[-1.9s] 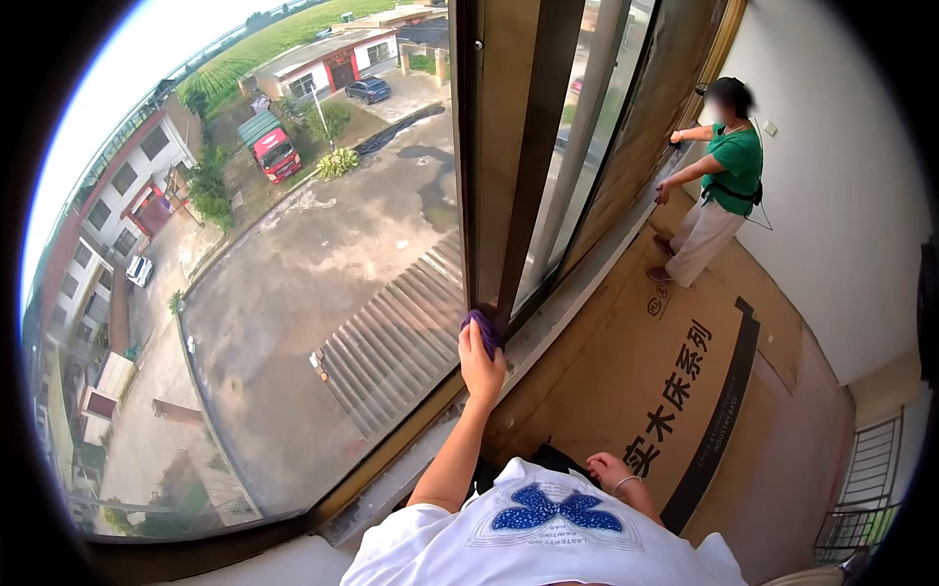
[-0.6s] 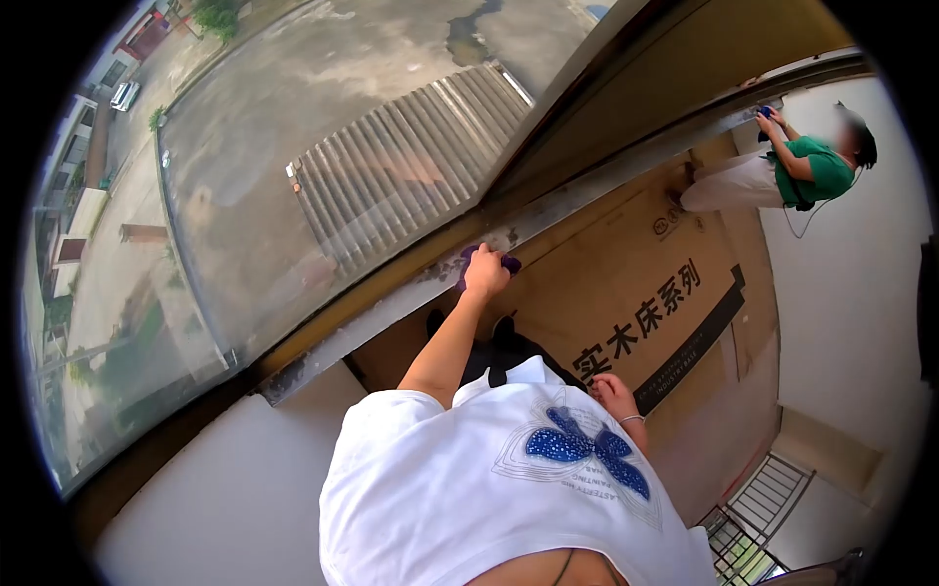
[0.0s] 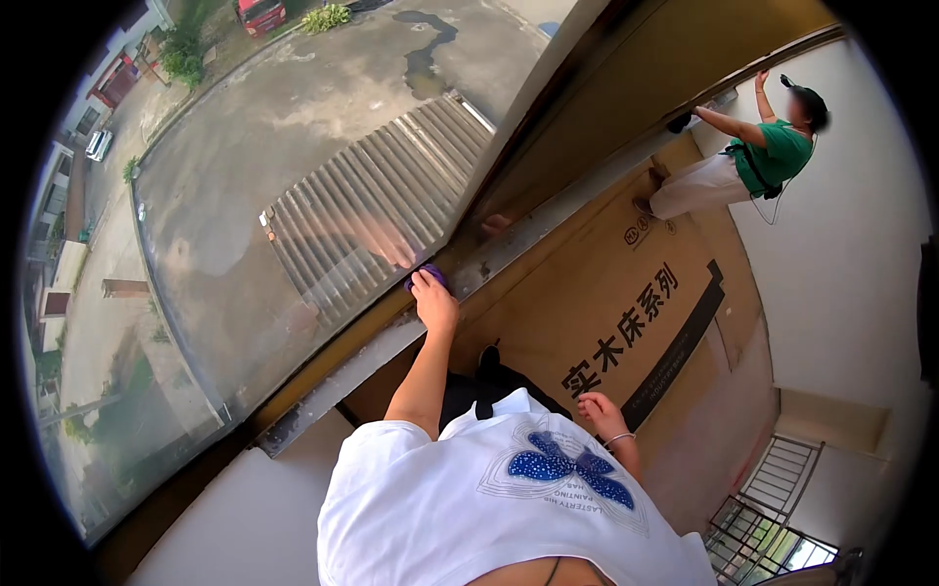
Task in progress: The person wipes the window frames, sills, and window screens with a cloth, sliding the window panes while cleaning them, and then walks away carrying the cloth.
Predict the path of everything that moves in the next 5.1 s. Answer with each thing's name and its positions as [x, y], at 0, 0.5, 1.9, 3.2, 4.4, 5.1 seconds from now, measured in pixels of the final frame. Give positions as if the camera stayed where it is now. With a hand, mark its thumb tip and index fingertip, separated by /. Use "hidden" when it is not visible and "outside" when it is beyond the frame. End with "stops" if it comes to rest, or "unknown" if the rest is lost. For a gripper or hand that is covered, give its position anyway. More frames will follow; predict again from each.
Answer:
purple cloth: [427, 277] [445, 276] [494, 242] hidden hidden hidden
left hand: [439, 290]/[425, 272] [457, 280]/[454, 258] [305, 345]/[309, 344] [340, 369]/[327, 338] unknown
right hand: [586, 401]/[579, 398] [592, 403]/[585, 400] [514, 268]/[498, 262] unknown

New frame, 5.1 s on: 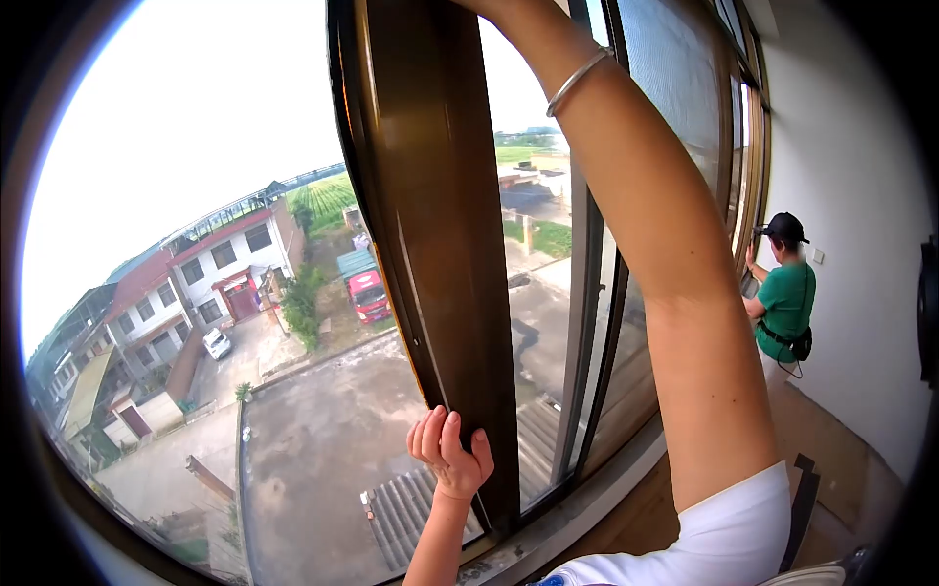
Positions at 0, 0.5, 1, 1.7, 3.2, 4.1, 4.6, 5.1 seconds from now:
purple cloth: hidden [435, 101] [486, 353] [515, 491] [462, 487] [481, 567] outside [445, 558]
left hand: [476, 436]/[451, 420] [466, 421]/[437, 401] [469, 421]/[439, 398] [447, 466]/[406, 434] [338, 579]/[311, 568] outside outside [458, 568]/[454, 554]
right hand: outside [440, 122]/[438, 63] outside [527, 493]/[521, 479] [463, 499]/[460, 492] [475, 567]/[481, 555] outside outside

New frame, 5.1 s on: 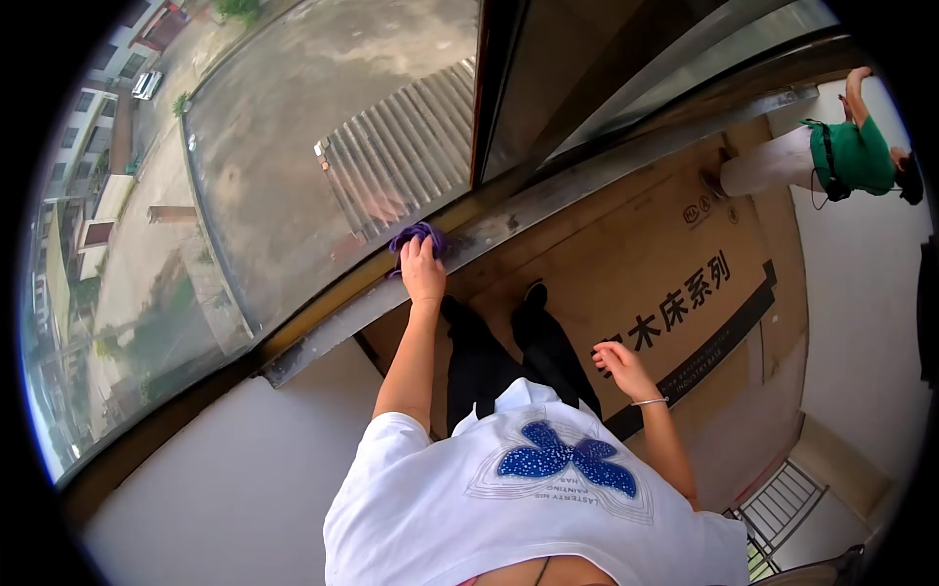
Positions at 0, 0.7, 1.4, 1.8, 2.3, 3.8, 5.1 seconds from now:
purple cloth: [417, 242] [498, 239] [306, 321] [270, 348] [388, 270] [522, 170] [625, 87]
left hand: [434, 256]/[429, 235] [498, 253]/[495, 238] [296, 343]/[293, 324] [266, 363]/[258, 354] [379, 282]/[380, 261] [436, 265]/[447, 250] [501, 103]/outside
right hand: [601, 353]/[594, 351] [593, 367]/[587, 362] [509, 371]/[509, 364] [508, 379]/[510, 372] [522, 394]/[522, 388] [498, 202]/[529, 188] [616, 145]/[626, 96]

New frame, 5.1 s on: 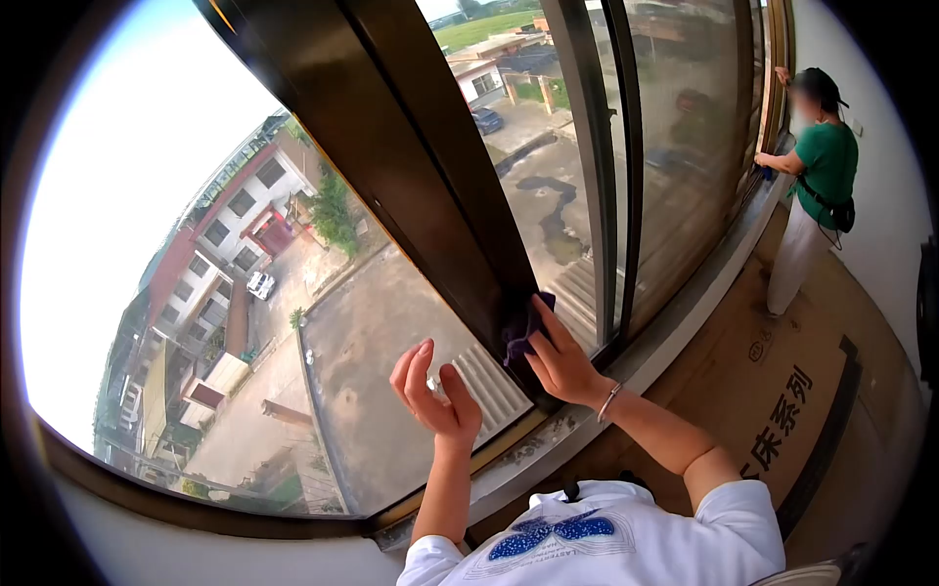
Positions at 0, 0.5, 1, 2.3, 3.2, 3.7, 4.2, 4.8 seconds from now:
purple cloth: [524, 328] outside hidden [589, 377] [634, 435] [613, 437] [521, 459] [694, 374]
left hand: [445, 362]/[426, 345] [501, 324]/[456, 303] unknown

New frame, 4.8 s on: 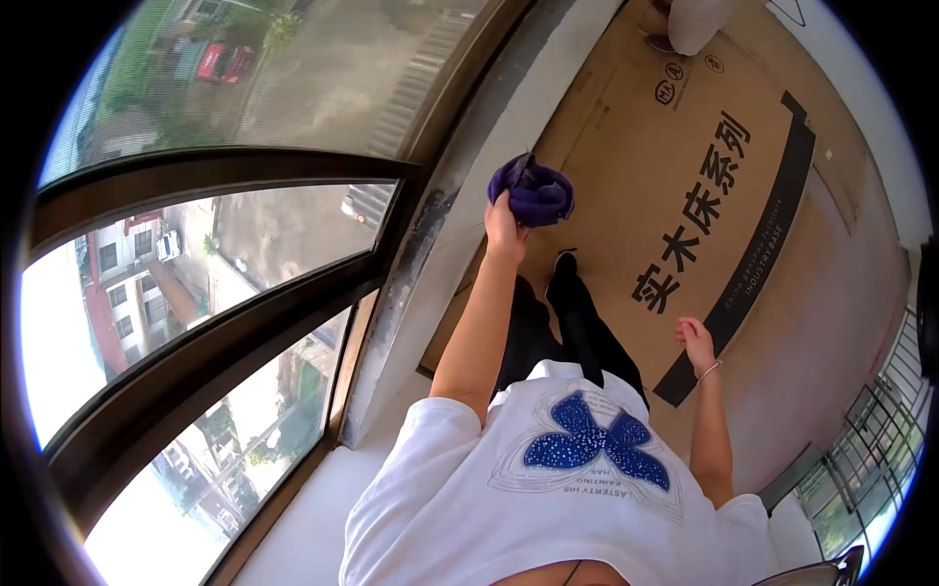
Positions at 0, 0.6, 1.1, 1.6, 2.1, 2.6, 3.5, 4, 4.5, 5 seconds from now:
purple cloth: [533, 192] [403, 220] [423, 223] [426, 200] [428, 191] [418, 178] [398, 209] [399, 278] [501, 160] [405, 242]
left hand: [500, 190]/[506, 184] [405, 216]/[390, 229] [412, 214]/[406, 208] [412, 190]/[402, 186] [416, 180]/[405, 183] [418, 172]/[408, 181] [408, 196]/[393, 204] [397, 278]/[390, 286] [478, 165]/[477, 159] [394, 239]/[388, 236]
right hand: [682, 322]/[676, 321] [658, 265]/[653, 266] [640, 215]/[637, 219] [618, 159]/[616, 160] [649, 169]/[649, 173] [668, 159]/[667, 164] [673, 149]/[672, 150] [657, 137]/[655, 139] [673, 137]/[671, 141] [648, 154]/[647, 160]

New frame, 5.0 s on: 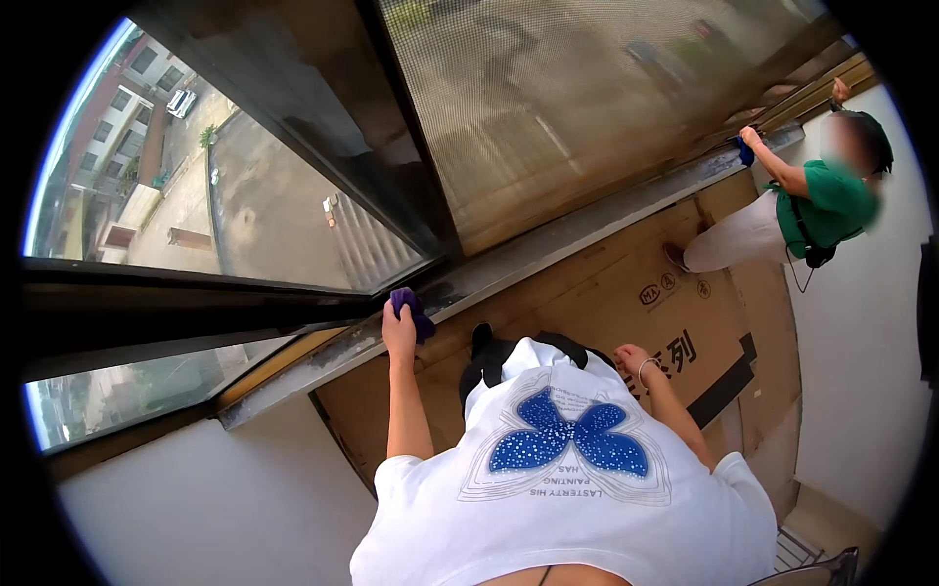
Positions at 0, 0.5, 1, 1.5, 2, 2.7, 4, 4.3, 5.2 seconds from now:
purple cloth: [411, 312] [436, 318] [466, 291] [429, 199] [455, 284] [602, 307] hidden hidden hidden
left hand: [405, 305]/[399, 297] [435, 309]/[432, 306] [466, 290]/[453, 269] [440, 198]/[447, 191] [463, 287]/[456, 274] [575, 315]/[565, 291] [431, 138]/[336, 102] [440, 134]/[350, 101] unknown
right hand: [617, 352]/[614, 355] [615, 345]/[613, 349] [546, 317]/[539, 309] [577, 327]/[573, 323] [609, 321]/[603, 316] [601, 305]/[595, 259] unknown

